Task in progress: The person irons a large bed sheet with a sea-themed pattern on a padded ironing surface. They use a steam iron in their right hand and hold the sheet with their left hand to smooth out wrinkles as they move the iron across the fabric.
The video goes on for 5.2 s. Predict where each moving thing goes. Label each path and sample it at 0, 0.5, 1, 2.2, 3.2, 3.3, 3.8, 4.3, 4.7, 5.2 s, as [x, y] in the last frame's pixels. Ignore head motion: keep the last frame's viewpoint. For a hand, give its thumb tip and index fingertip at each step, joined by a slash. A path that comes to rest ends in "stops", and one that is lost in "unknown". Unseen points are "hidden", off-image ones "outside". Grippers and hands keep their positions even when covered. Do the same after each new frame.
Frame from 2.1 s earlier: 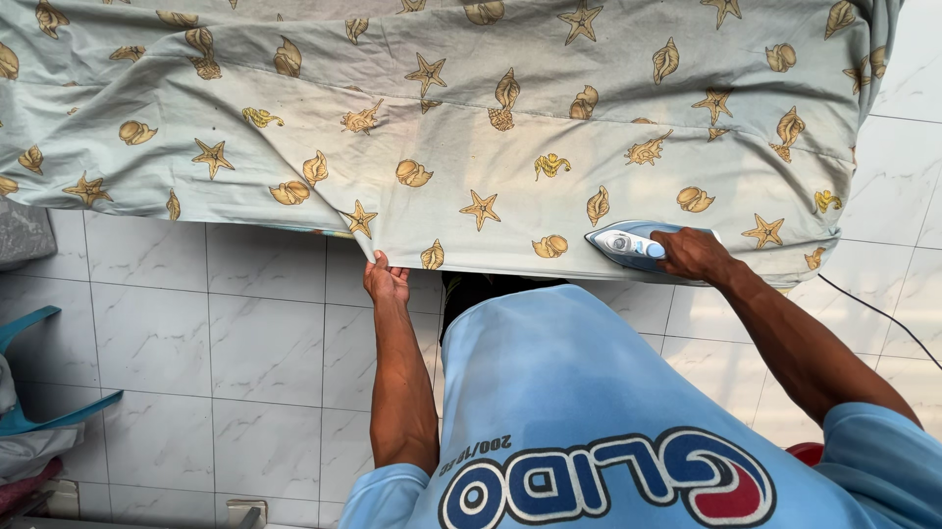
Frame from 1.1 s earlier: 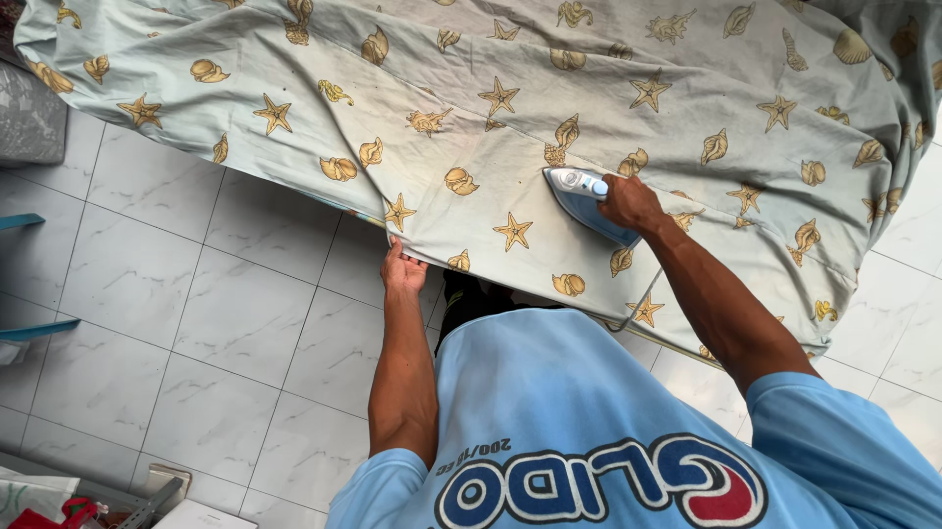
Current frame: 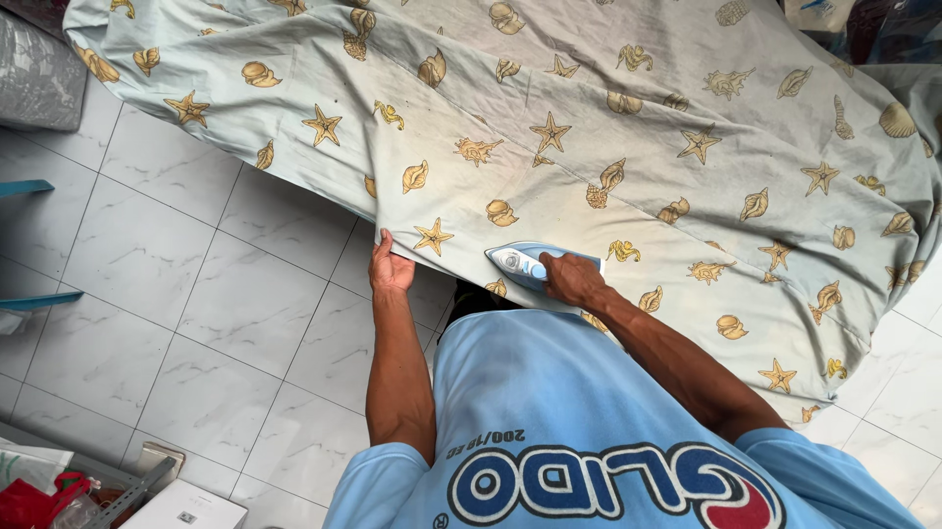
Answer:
blue and white steam iron: [537, 267] [572, 202] [511, 222] [600, 232] [568, 194] [570, 195] [542, 172] [549, 180] [502, 157] [508, 204]
left hand: [385, 230]/[389, 221] [373, 225]/[381, 220] [350, 225]/[352, 222] [342, 214]/[348, 214] [440, 86]/[436, 78] [438, 78]/[437, 72] [436, 61]/[434, 57] [335, 208]/[304, 238] [347, 211]/[343, 213] [324, 217]/[322, 217]
right hand: [551, 287]/[552, 273] [587, 210]/[584, 204] [522, 232]/[522, 226] [610, 244]/[613, 236] [579, 207]/[582, 200] [579, 210]/[582, 202] [550, 187]/[552, 180] [558, 192]/[557, 182] [514, 165]/[514, 160] [519, 211]/[517, 203]

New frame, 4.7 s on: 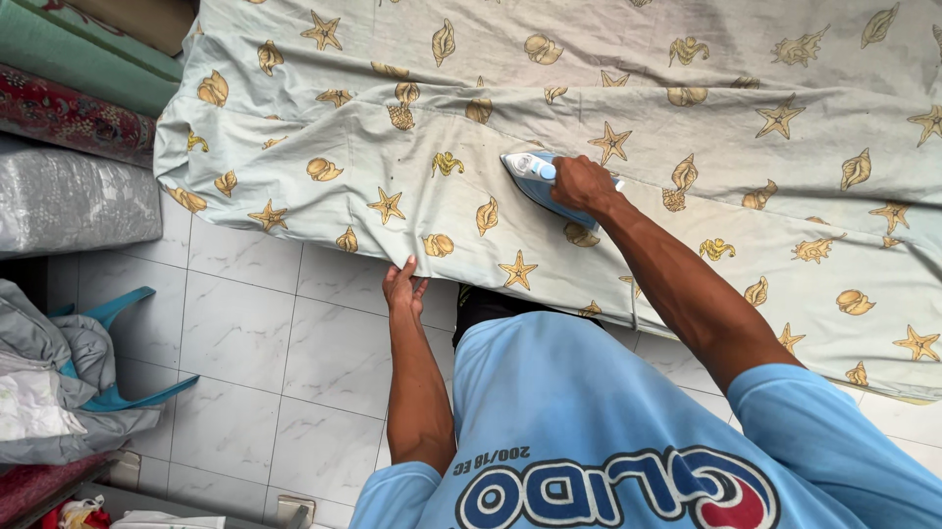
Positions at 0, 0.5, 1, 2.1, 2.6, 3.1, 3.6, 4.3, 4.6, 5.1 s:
blue and white steam iron: [548, 181] [561, 226] [589, 242] [569, 221] [556, 225] [553, 228] [534, 214] [536, 201] [467, 213] [499, 219]
seashell-patterned bed sheet: [589, 147] [597, 152] [598, 158] [578, 154] [561, 140] [556, 140] [563, 144] [563, 147] [557, 148] [551, 155]
left hand: [408, 255]/[404, 256] [387, 264]/[386, 264] [378, 259]/[374, 262] [376, 258]/[381, 255] [345, 244]/[358, 229] [337, 149]/[305, 128] [366, 110]/[364, 102] [367, 109]/[359, 106] [354, 123]/[331, 94] [342, 250]/[343, 262]
right hand: [560, 188]/[560, 181] [573, 232]/[570, 223] [600, 251]/[602, 236] [581, 223]/[583, 216] [568, 227]/[571, 221] [561, 236]/[568, 231] [545, 226]/[549, 219] [549, 215]/[548, 208] [478, 230]/[480, 218] [510, 234]/[510, 222]

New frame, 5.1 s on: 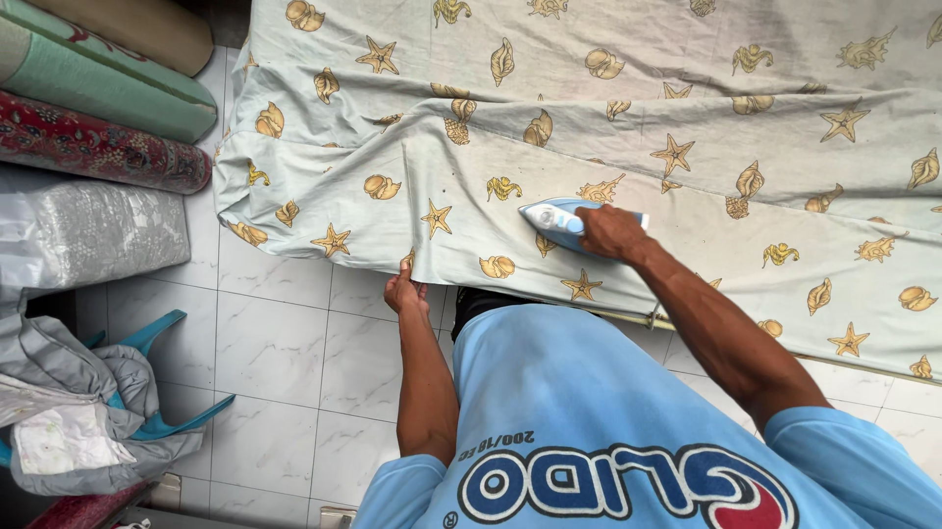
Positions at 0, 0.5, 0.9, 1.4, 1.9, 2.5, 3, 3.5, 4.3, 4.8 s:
blue and white steam iron: [573, 223] [539, 259] [530, 177] [485, 184] [470, 179] [432, 233] [609, 232] [632, 254] [427, 236] [470, 199]
seashell-patterned bed sheet: [618, 154] [614, 155] [603, 153] [560, 137] [552, 142] [565, 139] [618, 153] [620, 160] [554, 147] [553, 138]
left hand: [403, 260]/[402, 272] [353, 265]/[356, 266] [348, 251]/[358, 241] [299, 245]/[317, 227] [291, 248]/[305, 228] [292, 248]/[301, 232] [282, 249]/[292, 235] [296, 236]/[308, 229] [294, 219]/[300, 210] [273, 224]/[283, 208]
right hand: [586, 239]/[584, 226] [554, 275]/[554, 266] [546, 183]/[544, 167] [498, 189]/[498, 176] [483, 182]/[483, 168] [430, 249]/[443, 232] [616, 239]/[631, 237] [638, 268]/[653, 261] [429, 243]/[441, 231] [474, 199]/[484, 189]

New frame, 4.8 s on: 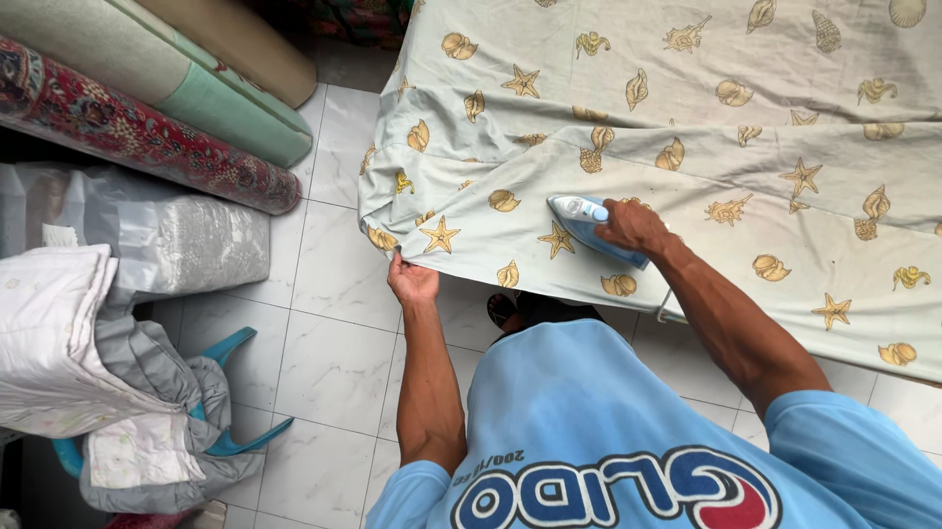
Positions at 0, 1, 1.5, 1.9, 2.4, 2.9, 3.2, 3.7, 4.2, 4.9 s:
blue and white steam iron: [595, 226] [560, 241] [571, 234] [562, 172] [506, 225] [535, 160] [519, 198] [556, 223] [516, 244] [496, 243]
seashell-patterned bed sheet: [684, 169] [663, 140] [669, 142] [649, 142] [657, 136] [646, 144] [646, 148] [648, 159] [648, 161] [638, 159]
left hand: [395, 249]/[402, 234] [376, 163]/[402, 155] [359, 175]/[382, 168] [390, 203]/[395, 197] [396, 222]/[395, 215] [396, 230]/[391, 221] [382, 229]/[379, 221] [410, 241]/[410, 237] [392, 238]/[385, 243] [382, 233]/[383, 234]
right hand: [601, 226]/[607, 217] [562, 248]/[576, 241] [578, 239]/[589, 230] [566, 174]/[578, 169] [511, 237]/[522, 226] [544, 159]/[553, 153] [526, 204]/[528, 192] [564, 231]/[571, 222] [521, 257]/[529, 246] [498, 259]/[508, 247]

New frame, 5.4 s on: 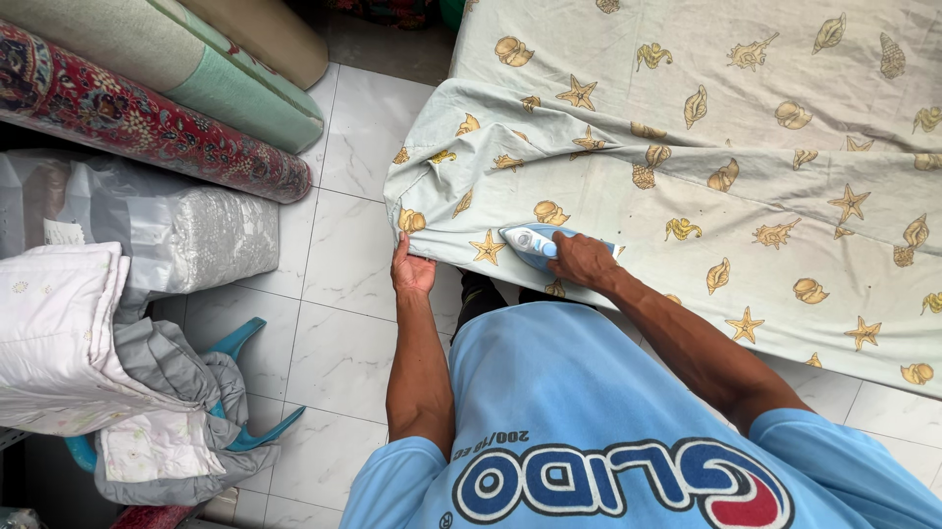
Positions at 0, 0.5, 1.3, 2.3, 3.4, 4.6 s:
blue and white steam iron: [548, 248] [490, 236] [470, 232] [552, 243] [588, 175] [516, 173]
seashell-patterned bed sheet: [699, 176] [688, 167] [667, 172] [716, 165] [712, 159] [681, 156]
left hand: [405, 232]/[411, 224] [402, 224]/[403, 218] [391, 219]/[394, 217] [504, 165]/[495, 135] [493, 133]/[486, 126] [434, 120]/[411, 108]
right hand: [551, 264]/[562, 250] [494, 250]/[507, 238] [470, 245]/[478, 220] [552, 262]/[565, 247] [590, 184]/[603, 178] [522, 183]/[533, 174]

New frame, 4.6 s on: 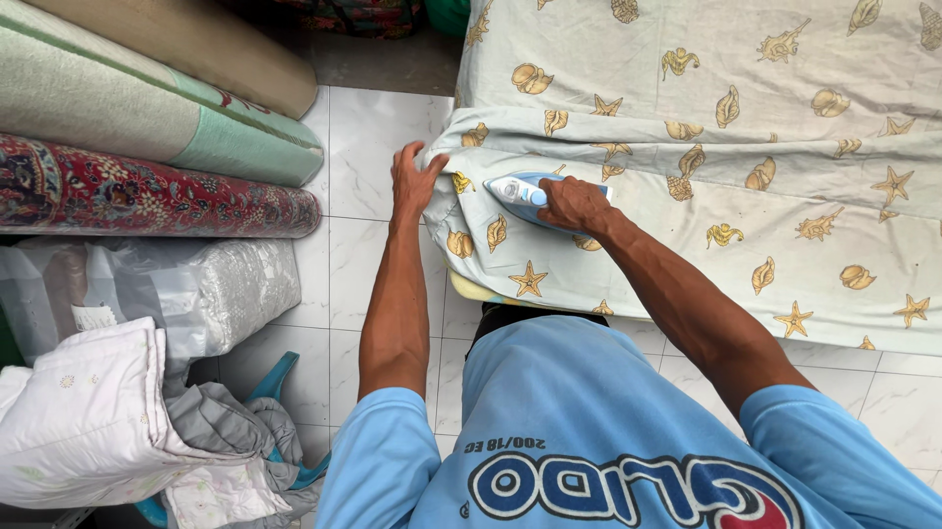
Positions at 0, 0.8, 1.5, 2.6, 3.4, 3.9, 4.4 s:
blue and white steam iron: [536, 200] [520, 223] [480, 262] [568, 277] [599, 237] [566, 240] [482, 244]
seashell-patterned bed sheet: [704, 169] [685, 162] [662, 177] [667, 185] [691, 191] [680, 191] [649, 184]
left hand: [447, 155]/[420, 143] [431, 240]/[435, 232] [410, 256]/[403, 259] [404, 265]/[404, 269] stops
right hand: [544, 210]/[554, 199] [526, 236]/[533, 224] [490, 278]/[494, 258] [576, 296]/[583, 281] [608, 250]/[618, 235] [571, 252]/[577, 239] [483, 257]/[492, 240]

